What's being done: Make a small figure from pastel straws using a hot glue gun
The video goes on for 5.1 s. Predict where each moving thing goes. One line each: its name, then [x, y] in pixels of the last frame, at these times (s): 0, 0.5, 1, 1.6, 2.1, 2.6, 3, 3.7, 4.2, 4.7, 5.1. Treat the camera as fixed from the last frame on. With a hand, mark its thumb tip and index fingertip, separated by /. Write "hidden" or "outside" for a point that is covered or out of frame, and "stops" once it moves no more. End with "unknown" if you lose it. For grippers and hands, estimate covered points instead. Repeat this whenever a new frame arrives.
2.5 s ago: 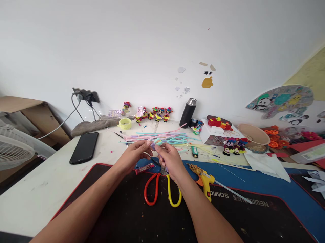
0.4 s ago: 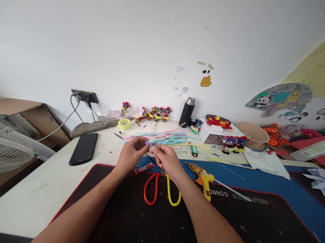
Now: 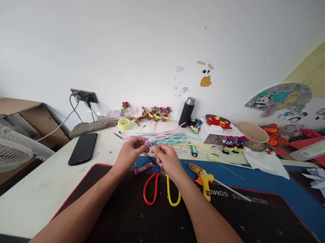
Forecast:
left hand: [152, 144]/[148, 141] [151, 144]/[149, 141] [151, 144]/[150, 143] [151, 144]/[151, 145] [155, 147]/[153, 141] [155, 149]/[155, 143] [153, 145]/[151, 140] [151, 143]/[151, 141] [151, 143]/[152, 144] [151, 143]/[151, 148] [151, 142]/[151, 148]

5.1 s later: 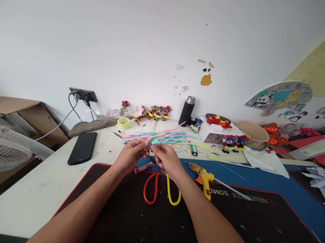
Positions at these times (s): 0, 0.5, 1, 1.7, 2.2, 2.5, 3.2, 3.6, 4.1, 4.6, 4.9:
purple and green pipe-cleaner figure: [152, 142] [150, 142] [149, 141] [145, 138] [143, 137] [148, 142] [150, 144] [148, 141] stops
left hand: [151, 141]/[151, 147] [150, 141]/[150, 142] [150, 140]/[150, 142] [146, 138]/[144, 138] [144, 137]/[141, 136] [148, 142]/[146, 141] [150, 147]/[149, 146] [148, 142]/[146, 141] stops
right hand: [151, 145]/[154, 152] [152, 144]/[153, 152] [152, 144]/[153, 153] [152, 144]/[154, 150] [156, 143]/[157, 146] [152, 147]/[153, 148] [154, 148]/[154, 150] [162, 139]/[164, 143] [166, 137]/[171, 148] [157, 141]/[155, 143] [149, 148]/[149, 156]

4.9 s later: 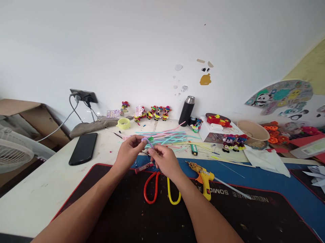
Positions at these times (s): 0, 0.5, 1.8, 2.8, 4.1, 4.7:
left hand: [149, 140]/[146, 140] [149, 139]/[146, 140] [148, 139]/[147, 145] [149, 143]/[151, 141] [154, 147]/[153, 149] [151, 143]/[151, 146]

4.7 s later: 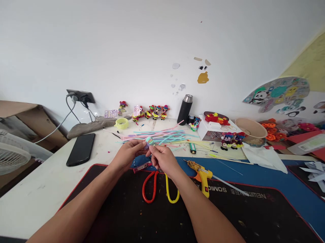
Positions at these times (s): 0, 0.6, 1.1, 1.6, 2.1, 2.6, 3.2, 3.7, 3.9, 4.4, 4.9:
left hand: [149, 142]/[149, 146] [148, 142]/[147, 144] [147, 142]/[147, 146] [147, 141]/[147, 147] [149, 143]/[150, 151] [150, 142]/[153, 146] [151, 149]/[152, 143] [146, 145]/[146, 139] [146, 145]/[146, 139] [148, 145]/[146, 141] [149, 143]/[146, 141]
right hand: [148, 144]/[147, 156] [148, 144]/[147, 156] [147, 145]/[148, 157] [147, 145]/[149, 156] [147, 144]/[149, 148] [150, 143]/[155, 147] [150, 143]/[156, 149] [151, 142]/[153, 149] [151, 141]/[154, 150] [152, 142]/[152, 149] [150, 144]/[150, 150]

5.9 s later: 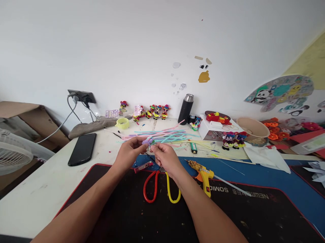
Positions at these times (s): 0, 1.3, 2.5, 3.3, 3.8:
left hand: [151, 144]/[148, 140] [150, 144]/[149, 146] [151, 145]/[152, 151] [156, 149]/[152, 144] [154, 147]/[151, 142]
right hand: [150, 144]/[151, 151] [152, 144]/[152, 151] [151, 142]/[154, 150] [153, 141]/[156, 148] [155, 139]/[155, 144]

